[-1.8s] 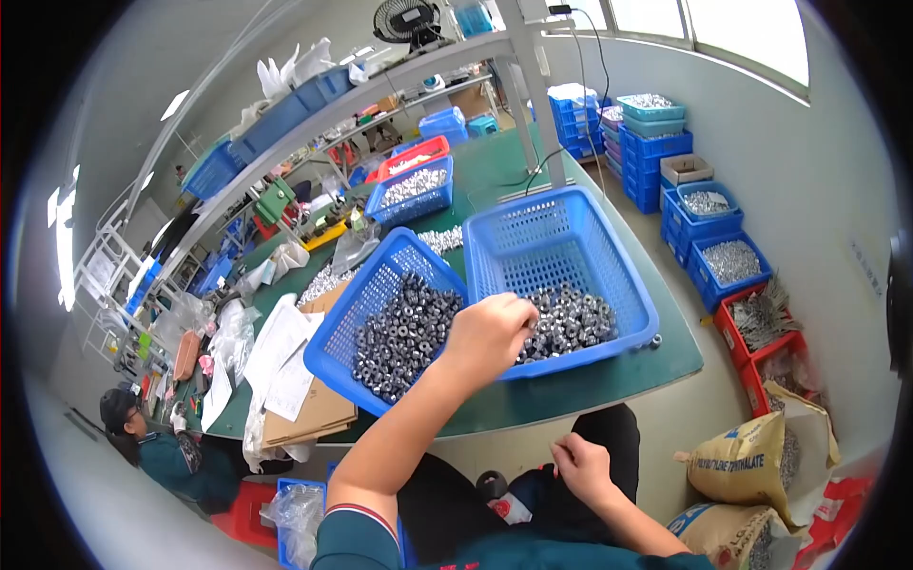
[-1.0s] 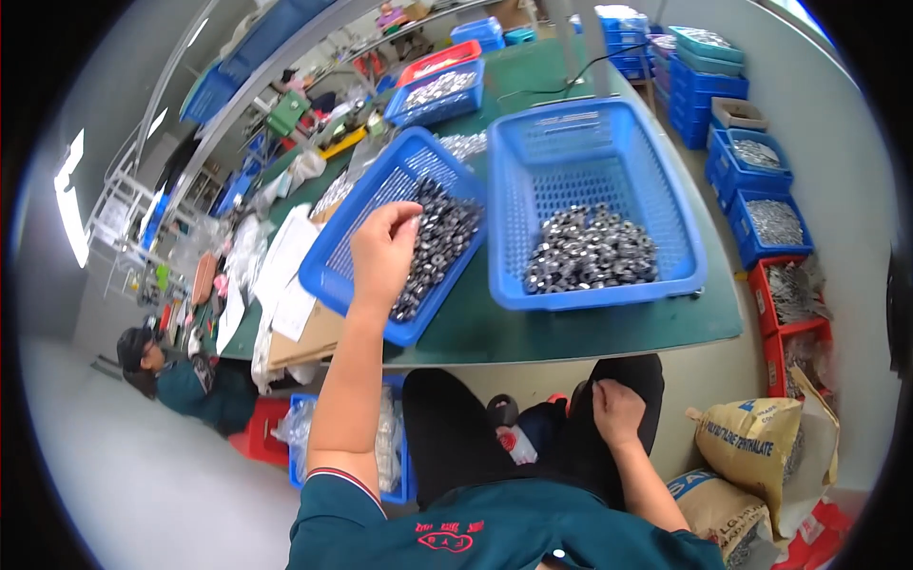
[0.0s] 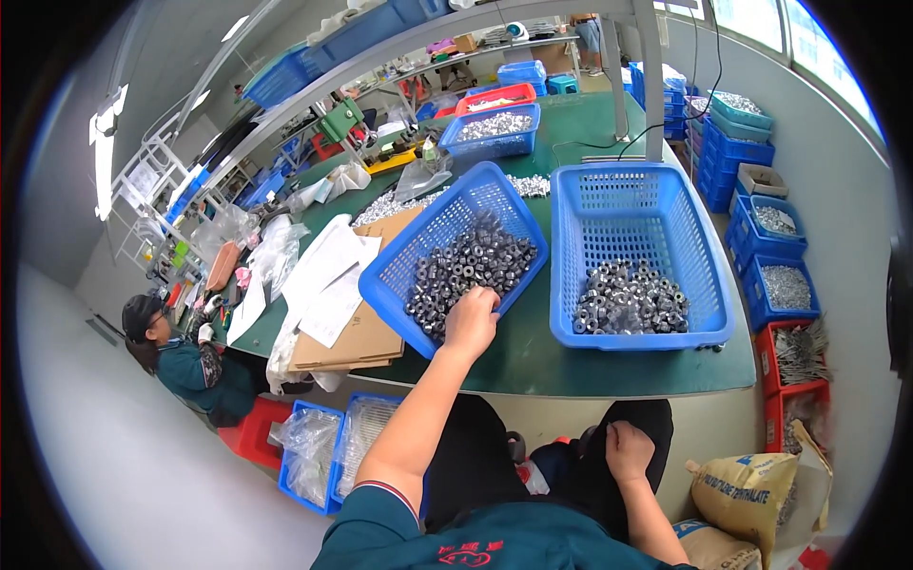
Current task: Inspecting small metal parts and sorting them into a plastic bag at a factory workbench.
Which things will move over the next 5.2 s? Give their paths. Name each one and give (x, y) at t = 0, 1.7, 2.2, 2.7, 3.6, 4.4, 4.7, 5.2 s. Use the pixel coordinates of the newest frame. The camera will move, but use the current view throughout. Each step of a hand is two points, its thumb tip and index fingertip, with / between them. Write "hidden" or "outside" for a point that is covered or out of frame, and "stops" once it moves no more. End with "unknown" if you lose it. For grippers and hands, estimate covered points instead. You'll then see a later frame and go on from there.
thin metal pin tool: hidden (568, 440) (528, 455) (524, 466) (517, 462) (565, 436) (566, 481) (565, 482)
small shiny metal nut: hidden (500, 427) (513, 450) (514, 460) (506, 455) (555, 433) hidden hidden
left hand: (496, 316)/(495, 306) (490, 431)/(500, 410) (509, 460)/(516, 432) (511, 467)/(518, 444) (498, 458)/(502, 444) (549, 432)/(554, 419) (608, 299)/(617, 295) (576, 280)/(582, 270)
right hand: (611, 427)/(615, 430) (573, 443)/(576, 441) (529, 462)/(534, 457) (525, 470)/(531, 468) (520, 466)/(522, 468) (574, 438)/(566, 447) (581, 447)/(584, 448) (576, 457)/(581, 456)

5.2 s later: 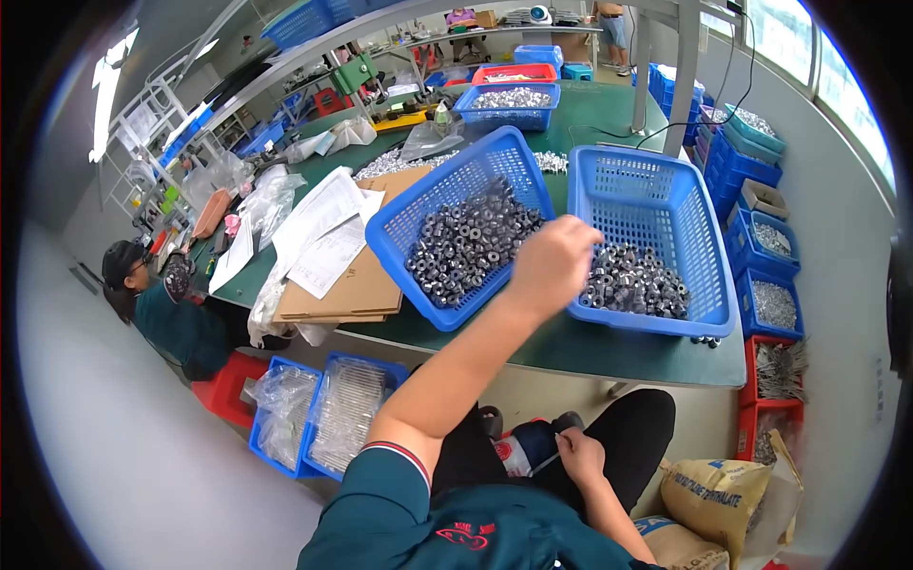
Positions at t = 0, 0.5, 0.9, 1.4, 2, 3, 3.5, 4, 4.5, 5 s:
thin metal pin tool: (546, 462) (545, 462) (547, 466) (532, 428) (530, 441) (527, 438) (565, 417) (579, 426) stops
small shiny metal nut: hidden hidden (496, 303) (518, 426) (518, 438) (521, 433) hidden hidden hidden hidden
left hand: (586, 256)/(593, 246) (470, 283)/(480, 277) (496, 308)/(497, 300) (517, 433)/(521, 419) (514, 443)/(520, 432) (512, 437)/(521, 428) (535, 399)/(545, 390) (636, 272)/(639, 269) (557, 252)/(567, 242) (465, 290)/(469, 287)
right hand: (560, 438)/(564, 437) (555, 436)/(560, 434) (558, 439)/(563, 437) (535, 434)/(538, 428) (533, 444)/(533, 443) (533, 441)/(537, 441) (571, 419)/(564, 428) (579, 429)/(585, 436) stops

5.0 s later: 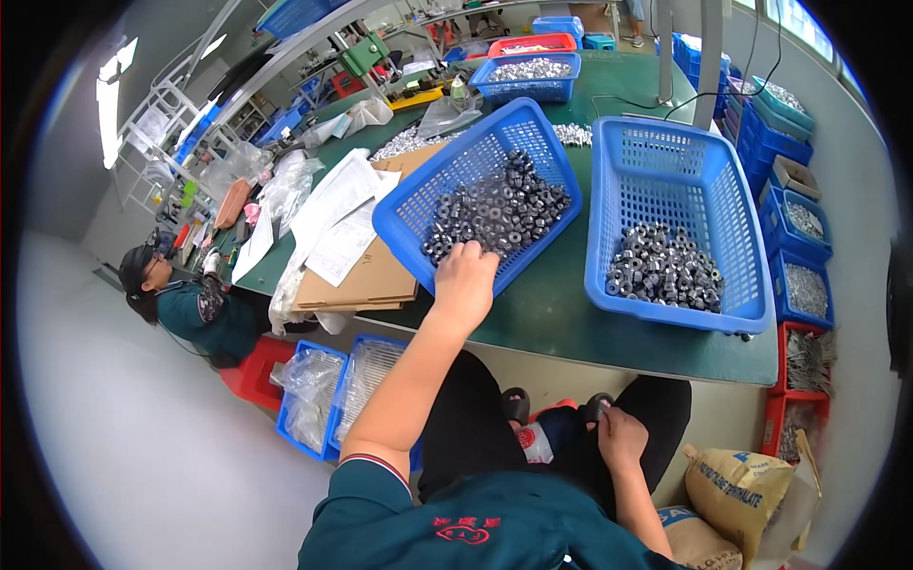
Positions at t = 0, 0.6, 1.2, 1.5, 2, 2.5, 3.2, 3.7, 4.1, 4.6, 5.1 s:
thin metal pin tool: (602, 409) (603, 408) (587, 421) (533, 425) (528, 440) (534, 438) (538, 433) (594, 400) hidden hidden hidden
small shiny metal nut: hidden hidden (525, 360) (516, 418) (521, 438) (521, 434) (532, 431) hidden hidden hidden hidden
left hand: (486, 271)/(490, 268) (496, 266)/(498, 263) (515, 363)/(520, 349) (510, 424)/(512, 409) (514, 444)/(527, 409) (514, 438)/(535, 405) (519, 435)/(545, 406) (556, 354)/(591, 332) (641, 247)/(654, 245) (545, 206)/(560, 196) (508, 260)/(494, 253)
right hand: (604, 414)/(607, 419) (610, 413)/(611, 416) (593, 421)/(597, 420) (535, 432)/(540, 424) (535, 444)/(540, 443) (541, 438)/(535, 446) (542, 446)/(546, 445) (591, 403)/(584, 411) (574, 414)/(579, 413) stops

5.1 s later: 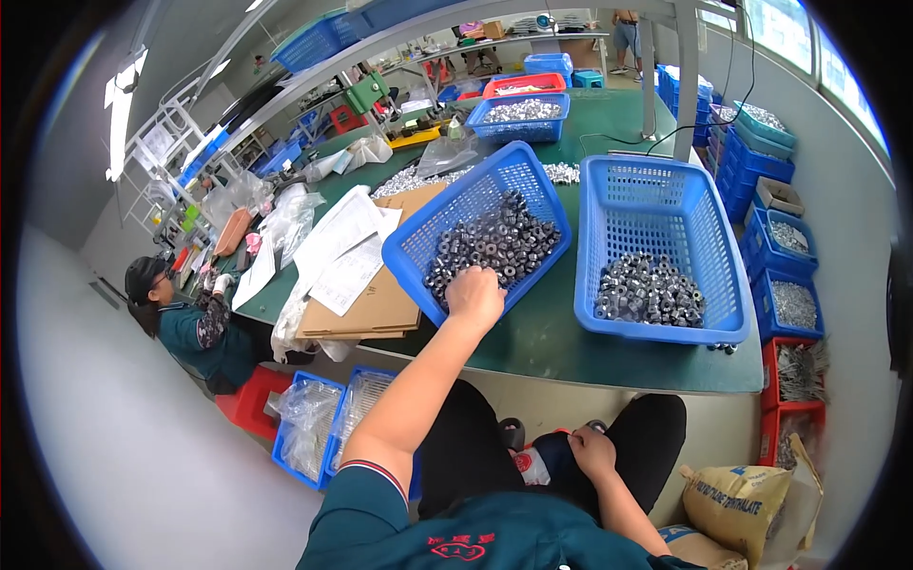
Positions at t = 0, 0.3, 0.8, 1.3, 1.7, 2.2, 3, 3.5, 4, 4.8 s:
thin metal pin tool: hidden hidden hidden (567, 471) (562, 468) (524, 444) (530, 451) (541, 438) (536, 449) (535, 449)
small shiny metal nut: hidden hidden hidden (504, 322) (502, 393) (516, 437) (520, 452) (529, 433) (529, 448) (524, 448)
left hand: (502, 293)/(489, 287) (496, 287)/(491, 281) (494, 291)/(495, 285) (501, 328)/(502, 312) (494, 396)/(503, 380) (511, 443)/(518, 422) (517, 450)/(526, 441) (524, 441)/(531, 417) (525, 454)/(535, 436) (519, 453)/(530, 433)
right hand: (570, 437)/(575, 438) (573, 439)/(578, 438) (572, 440)/(577, 440) (572, 443)/(577, 442) (569, 442)/(574, 440) (525, 448)/(529, 444) (532, 450)/(532, 456) (543, 445)/(552, 432) (541, 452)/(548, 452) (538, 451)/(547, 448)

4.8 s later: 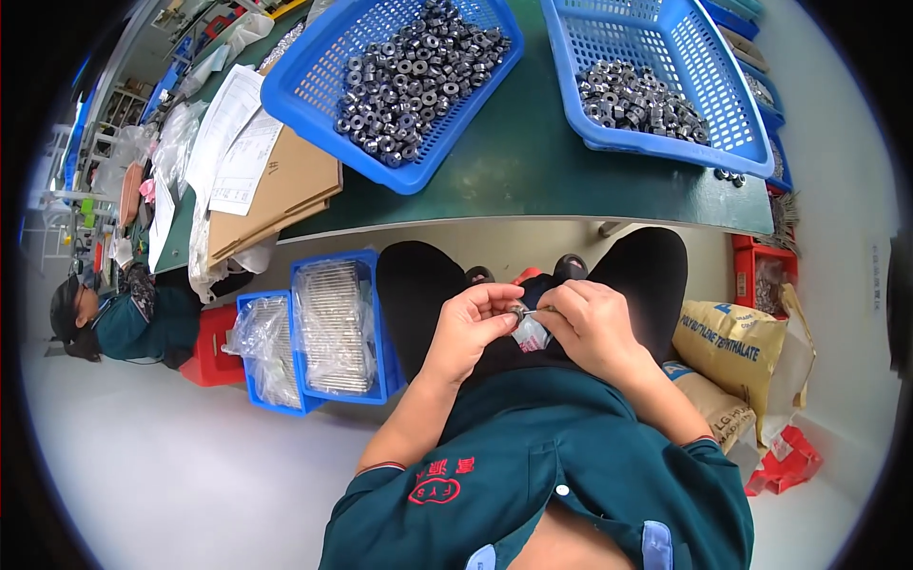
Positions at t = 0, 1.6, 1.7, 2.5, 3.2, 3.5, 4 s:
small shiny metal nut: (519, 311) (512, 297) (519, 292) hidden hidden hidden hidden
left hand: (515, 319)/(521, 290) (504, 304)/(508, 286) (513, 296)/(516, 277) (603, 88)/(609, 87) (438, 121)/(444, 115) (444, 115)/(447, 114) (449, 128)/(449, 112)
right hand: (540, 314)/(551, 307) (531, 298)/(534, 308) (545, 288)/(543, 307) (562, 287)/(572, 289) (557, 279)/(568, 281) (567, 278)/(575, 281) (565, 282)/(575, 286)

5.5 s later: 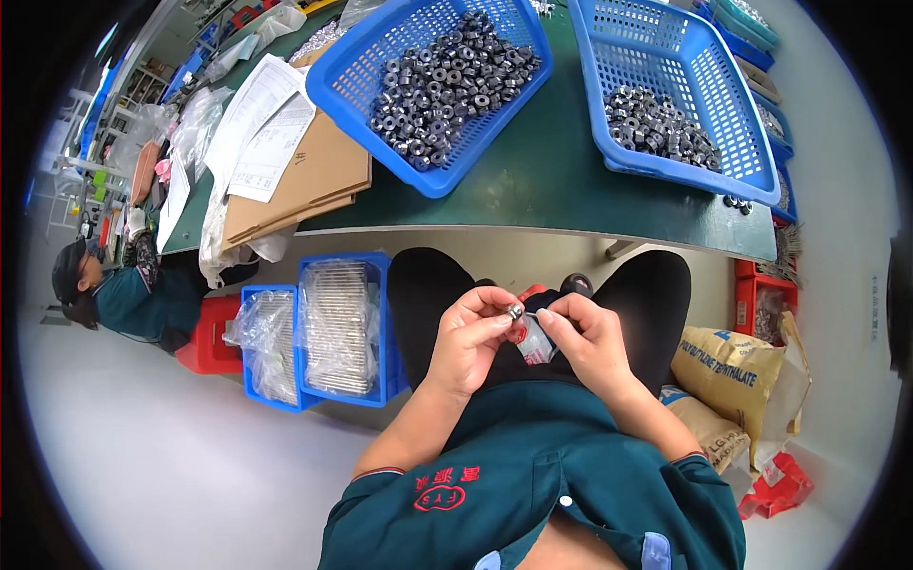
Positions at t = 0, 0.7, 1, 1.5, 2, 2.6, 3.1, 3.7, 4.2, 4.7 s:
thin metal pin tool: (531, 313) (534, 312) (549, 300) hidden hidden hidden hidden hidden hidden hidden
small shiny metal nut: (515, 311) (517, 305) (537, 293) hidden hidden hidden hidden hidden hidden hidden
left hand: (504, 316)/(507, 298) (509, 311)/(514, 293) (531, 300)/(537, 280) (617, 113)/(622, 116) (487, 58)/(490, 52) (462, 69)/(463, 63) (460, 73)/(462, 66) (464, 83)/(470, 74) (469, 99)/(477, 87) (499, 117)/(485, 97)
right hand: (541, 315)/(545, 321) (535, 315)/(546, 318) (561, 294)/(556, 318) (553, 309)/(561, 309) (560, 299)/(564, 299) stops

